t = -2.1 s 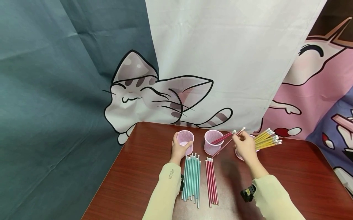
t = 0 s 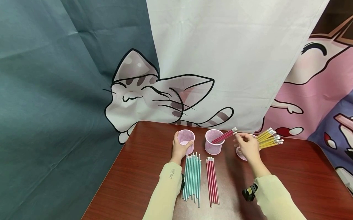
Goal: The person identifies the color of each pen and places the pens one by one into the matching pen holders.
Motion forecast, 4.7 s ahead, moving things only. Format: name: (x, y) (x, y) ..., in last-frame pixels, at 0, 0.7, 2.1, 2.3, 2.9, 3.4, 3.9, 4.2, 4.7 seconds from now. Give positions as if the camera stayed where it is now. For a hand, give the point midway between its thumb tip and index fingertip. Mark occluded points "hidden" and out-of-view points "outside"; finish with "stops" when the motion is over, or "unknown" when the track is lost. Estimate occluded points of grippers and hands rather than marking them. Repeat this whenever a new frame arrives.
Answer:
red pencil: (216, 180) (216, 180) (217, 181) (217, 181) (218, 182) (220, 182) (223, 179) (224, 174) (227, 162)
right hand: (236, 136) (224, 156) (218, 174) (218, 174) (218, 175) (218, 176) (221, 172) (223, 166) (227, 154)

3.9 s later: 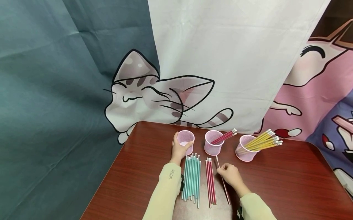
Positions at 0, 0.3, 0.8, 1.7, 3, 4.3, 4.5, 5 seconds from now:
red pencil: (223, 180) (224, 174) (227, 163) (232, 144) (228, 138) hidden hidden hidden
right hand: (221, 172) (223, 167) (227, 155) (236, 137) (236, 137) (218, 165) (216, 174) (216, 178)

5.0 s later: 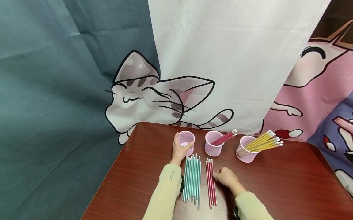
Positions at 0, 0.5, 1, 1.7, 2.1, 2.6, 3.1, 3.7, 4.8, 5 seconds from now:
red pencil: (214, 182) (216, 182) (219, 183) (220, 169) (224, 157) (227, 150) (231, 141) (229, 141) (226, 142) (226, 142)
right hand: (216, 179) (216, 179) (217, 179) (220, 165) (226, 153) (230, 148) (234, 142) (234, 141) (223, 155) (216, 167)

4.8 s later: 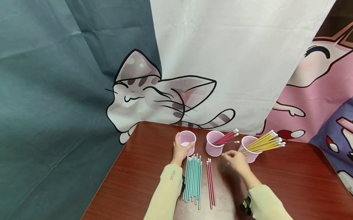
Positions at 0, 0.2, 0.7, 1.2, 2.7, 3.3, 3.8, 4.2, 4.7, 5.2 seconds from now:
red pencil: (212, 182) (212, 182) (213, 182) (213, 182) (218, 173) (223, 160) (228, 149) (231, 140) (234, 136) (231, 137)
right hand: (224, 156) (218, 167) (215, 177) (215, 178) (219, 166) (226, 155) (231, 146) (235, 138) (239, 133) (237, 135)

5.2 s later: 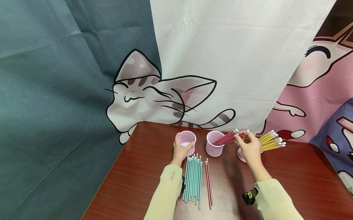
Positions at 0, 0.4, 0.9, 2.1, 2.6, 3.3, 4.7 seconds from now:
red pencil: (210, 181) (210, 181) (210, 181) (210, 181) (213, 182) (215, 181) (225, 161)
right hand: (237, 135) (235, 138) (233, 140) (213, 175) (213, 177) (214, 178) (223, 155)

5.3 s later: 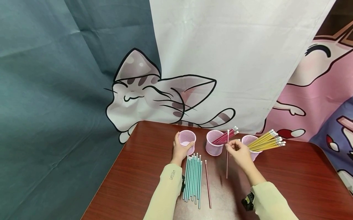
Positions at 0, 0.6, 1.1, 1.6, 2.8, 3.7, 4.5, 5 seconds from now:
red pencil: (228, 154) (228, 142) (232, 138) (229, 139) hidden hidden hidden hidden
red pencil: (208, 184) (208, 184) (208, 184) (208, 184) (208, 184) (208, 184) (212, 185) (214, 179)
right hand: (228, 147) (234, 140) (236, 137) (233, 140) (226, 153) (207, 175) (211, 177) (213, 170)

